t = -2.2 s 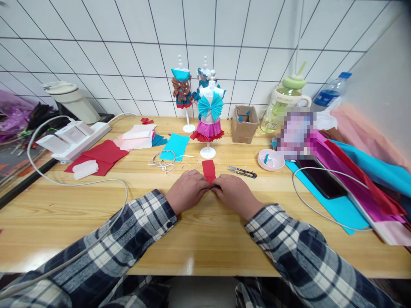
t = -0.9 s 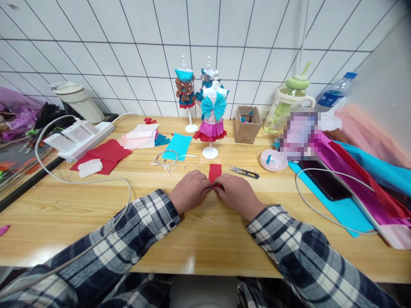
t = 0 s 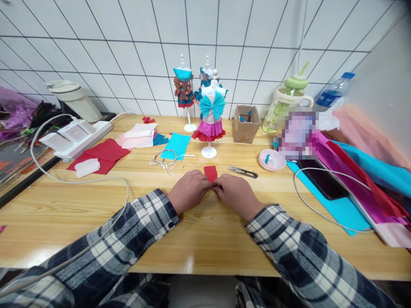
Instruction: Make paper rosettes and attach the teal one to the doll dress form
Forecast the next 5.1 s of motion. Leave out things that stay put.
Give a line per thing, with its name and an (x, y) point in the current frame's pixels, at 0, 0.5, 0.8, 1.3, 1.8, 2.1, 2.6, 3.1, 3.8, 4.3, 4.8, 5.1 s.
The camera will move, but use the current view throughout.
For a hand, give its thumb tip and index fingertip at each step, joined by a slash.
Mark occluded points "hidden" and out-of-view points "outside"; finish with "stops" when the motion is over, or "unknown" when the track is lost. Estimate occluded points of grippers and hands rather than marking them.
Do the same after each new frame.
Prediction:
red paper strip: (211, 174) (213, 175) (211, 176) (210, 177) (211, 178) (212, 180) (213, 183) (213, 182) (212, 184) stops

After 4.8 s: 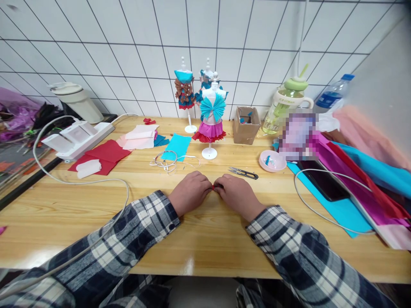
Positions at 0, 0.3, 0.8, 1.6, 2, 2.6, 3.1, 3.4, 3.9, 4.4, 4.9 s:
red paper strip: (213, 187) (213, 187) (212, 188) (212, 188) (214, 184) (212, 181) (208, 171) (209, 170) (213, 173) (207, 169) (210, 176)
black thread snips: (244, 173) (244, 173) (244, 173) (244, 173) (244, 173) (232, 163) (236, 169) (238, 173) stops
left hand: (212, 189)/(211, 191) (211, 189)/(211, 191) (211, 189)/(208, 190) (211, 189)/(210, 191) (208, 187)/(208, 189) (206, 186)/(206, 188) (206, 175)/(205, 178) (207, 175)/(206, 179) (208, 179)/(209, 181) (206, 174)/(206, 175) (207, 178)/(210, 178)
right hand: (217, 188)/(217, 189) (216, 188)/(217, 188) (216, 187)/(217, 190) (216, 189)/(217, 193) (239, 163)/(232, 162) (237, 161)/(234, 160) (221, 172)/(222, 174) (209, 181)/(216, 187) (211, 183)/(213, 193) (214, 179)/(217, 188) (216, 179)/(212, 180)

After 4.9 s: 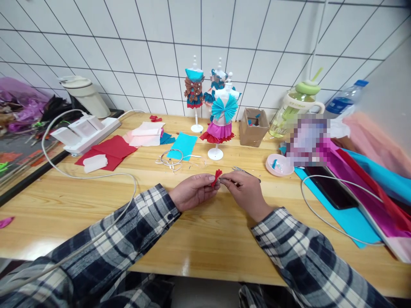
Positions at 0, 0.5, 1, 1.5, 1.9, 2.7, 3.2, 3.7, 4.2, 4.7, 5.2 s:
red paper strip: (217, 176) (218, 181) (213, 171) (214, 171) (216, 173) (211, 168) (208, 168) (207, 165) (202, 163) (201, 163) (210, 169)
left hand: (215, 178)/(218, 178) (217, 182)/(219, 184) (213, 175)/(215, 173) (216, 174)/(216, 174) (219, 177)/(220, 176) (212, 171)/(210, 173) (211, 171)/(209, 173) (208, 168)/(207, 171) (204, 165)/(207, 164) (203, 165)/(203, 167) (211, 170)/(210, 171)
right hand: (223, 180)/(218, 181) (218, 190)/(221, 160) (214, 190)/(218, 165) (213, 195)/(215, 169) (213, 195)/(213, 172) (217, 194)/(212, 176) (213, 194)/(213, 177) (218, 187)/(215, 183) (210, 190)/(208, 187) (210, 186)/(211, 183) (226, 178)/(221, 176)

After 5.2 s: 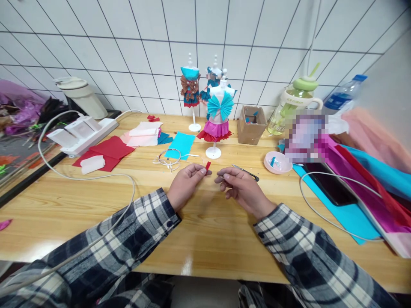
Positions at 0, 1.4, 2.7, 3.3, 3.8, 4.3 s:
red paper strip: (207, 168) (218, 175) (210, 168) (217, 175) (216, 174) (219, 178)
left hand: (209, 169)/(208, 170) (214, 181)/(216, 184) (209, 172)/(207, 175) (213, 177)/(211, 180) (214, 177)/(211, 181) (215, 181)/(215, 183)
right hand: (223, 177)/(218, 175) (215, 180)/(213, 176) (215, 186)/(216, 187) (214, 179)/(213, 182) (212, 181)/(215, 185) (214, 182)/(217, 187)

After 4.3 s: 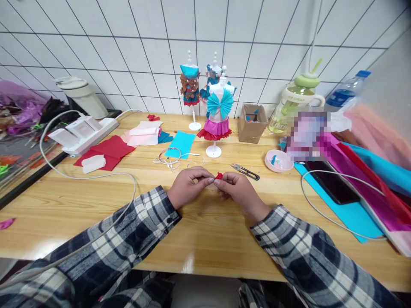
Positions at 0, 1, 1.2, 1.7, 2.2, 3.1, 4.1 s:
red paper strip: (219, 176) (217, 196) (216, 200) (218, 192) (216, 176) (220, 178) (217, 182)
left hand: (215, 179)/(215, 182) (212, 192)/(216, 195) (211, 195)/(216, 200) (213, 192)/(210, 192) (213, 180)/(212, 185) (217, 183)/(217, 189) (218, 183)/(218, 187)
right hand: (214, 181)/(217, 186) (220, 187)/(214, 191) (218, 191)/(214, 195) (221, 188)/(222, 192) (219, 184)/(217, 185) (216, 182)/(217, 179) (219, 183)/(220, 187)

